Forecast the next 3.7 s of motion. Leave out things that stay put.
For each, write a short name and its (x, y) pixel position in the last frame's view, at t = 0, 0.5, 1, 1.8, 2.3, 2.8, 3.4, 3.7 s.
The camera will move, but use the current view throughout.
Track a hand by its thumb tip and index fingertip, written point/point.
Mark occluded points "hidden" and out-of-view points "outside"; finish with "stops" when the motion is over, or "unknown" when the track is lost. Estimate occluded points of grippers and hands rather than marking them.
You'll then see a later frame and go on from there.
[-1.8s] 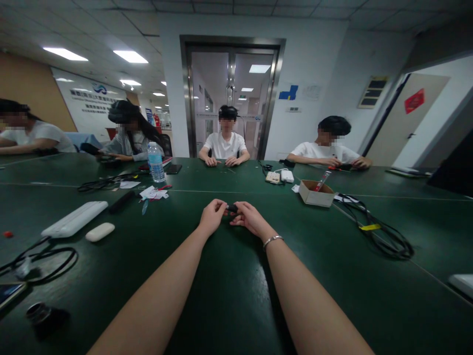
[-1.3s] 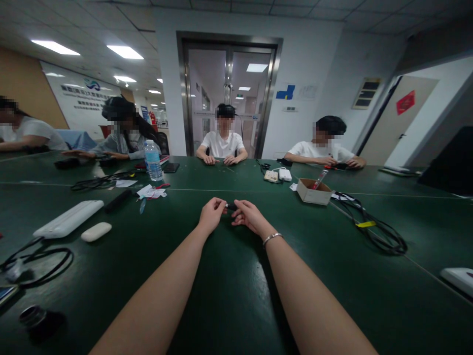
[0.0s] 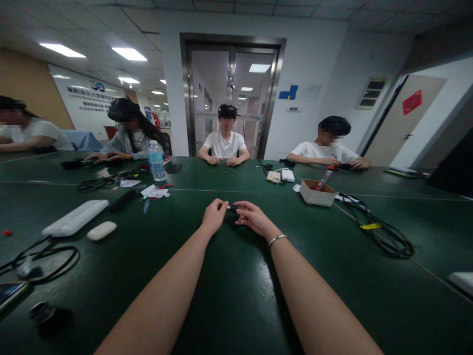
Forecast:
left hand: (227, 203)/(225, 208) (226, 201)/(229, 207) (226, 203)/(228, 205) (233, 210)/(232, 205) (231, 203)/(228, 207) (224, 199)/(222, 209) (232, 207)/(233, 209) (242, 212)/(242, 210)
right hand: (236, 211)/(235, 205) (235, 212)/(234, 206) (233, 213)/(233, 207) (238, 205)/(237, 209) (234, 211)/(235, 205) (229, 216)/(230, 208) (231, 216)/(233, 214) (237, 218)/(237, 215)

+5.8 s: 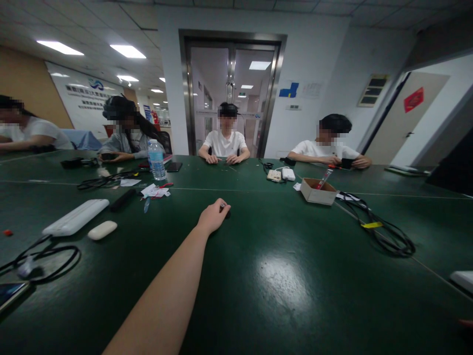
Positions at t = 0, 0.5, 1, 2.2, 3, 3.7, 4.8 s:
left hand: (229, 206)/(228, 208) (228, 205)/(227, 208) (227, 204)/(227, 206) (222, 200)/(223, 201) (223, 200)/(223, 204) (225, 200)/(223, 210) (227, 204)/(226, 204)

